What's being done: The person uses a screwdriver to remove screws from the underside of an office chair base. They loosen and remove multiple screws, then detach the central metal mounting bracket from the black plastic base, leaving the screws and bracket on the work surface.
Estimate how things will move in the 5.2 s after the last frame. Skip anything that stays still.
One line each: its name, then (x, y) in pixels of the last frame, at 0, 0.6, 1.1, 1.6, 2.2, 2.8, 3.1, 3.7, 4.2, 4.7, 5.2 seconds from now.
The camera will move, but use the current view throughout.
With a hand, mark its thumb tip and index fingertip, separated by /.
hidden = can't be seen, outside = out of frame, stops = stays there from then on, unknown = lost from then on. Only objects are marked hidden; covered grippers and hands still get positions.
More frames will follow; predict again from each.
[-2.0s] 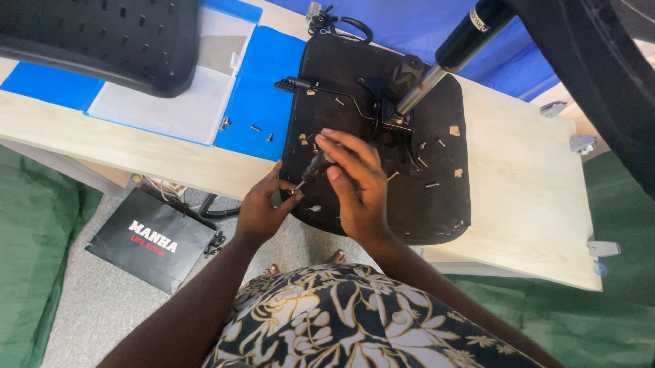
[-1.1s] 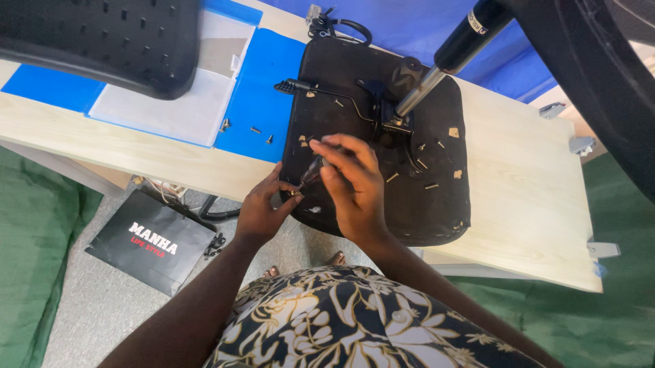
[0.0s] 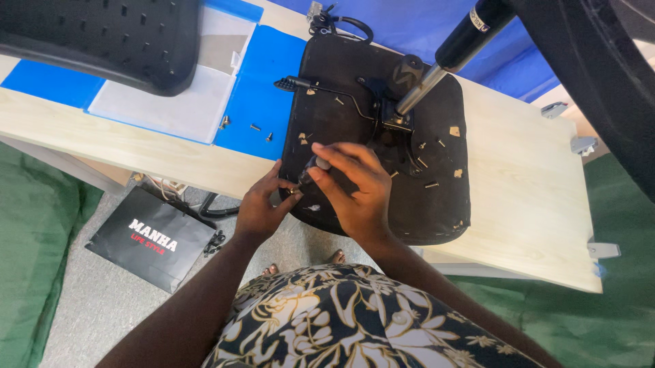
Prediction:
right hand: (314, 171)/(318, 144) (323, 171)/(314, 149) (326, 170)/(312, 145) (318, 171)/(314, 147) (323, 168)/(312, 148) (314, 168)/(317, 142) (323, 168)/(317, 143) (322, 163)/(314, 140) (326, 166)/(313, 142) (322, 171)/(309, 144) (318, 165)/(307, 140)

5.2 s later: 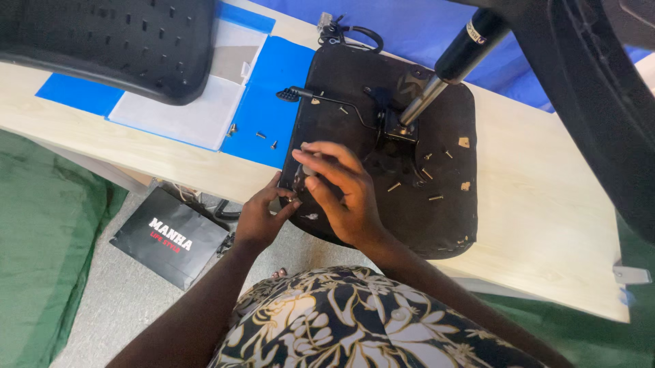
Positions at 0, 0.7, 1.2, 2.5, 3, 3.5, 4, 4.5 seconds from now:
left hand: (296, 207)/(290, 196) (293, 204)/(279, 174) (293, 200)/(276, 171) (293, 199)/(280, 175) stops
right hand: (310, 180)/(299, 155) (307, 182)/(296, 160) (304, 178)/(298, 157) (297, 181)/(290, 159) (298, 180)/(292, 160) (310, 177)/(295, 155) stops

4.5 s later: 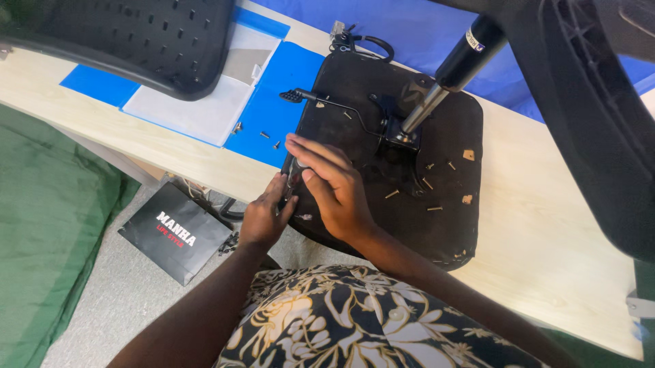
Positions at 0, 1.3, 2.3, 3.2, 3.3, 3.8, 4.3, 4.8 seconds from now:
right hand: (307, 172)/(291, 147) (306, 178)/(296, 153) (293, 182)/(287, 161) (293, 181)/(290, 160) (302, 175)/(291, 153) (303, 174)/(292, 149) (307, 168)/(295, 148) (295, 175)/(292, 157)

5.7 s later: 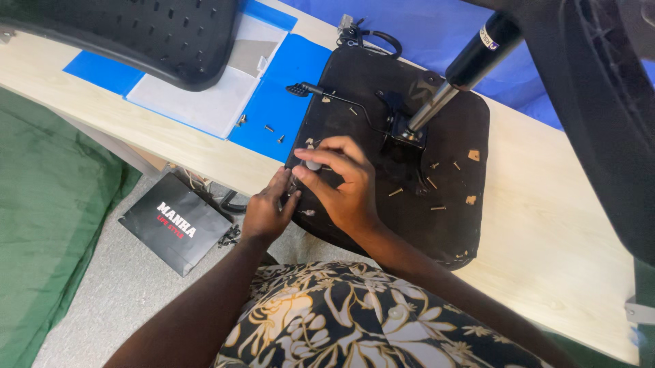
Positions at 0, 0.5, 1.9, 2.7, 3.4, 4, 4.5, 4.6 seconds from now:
left hand: (297, 194)/(289, 171) (297, 194)/(289, 170) (308, 203)/(285, 167) stops
right hand: (298, 169)/(299, 150) (300, 169)/(301, 150) (315, 169)/(303, 148) (309, 168)/(303, 142) (306, 169)/(304, 149) (311, 163)/(305, 140) (307, 167)/(306, 143) (306, 168)/(305, 144)

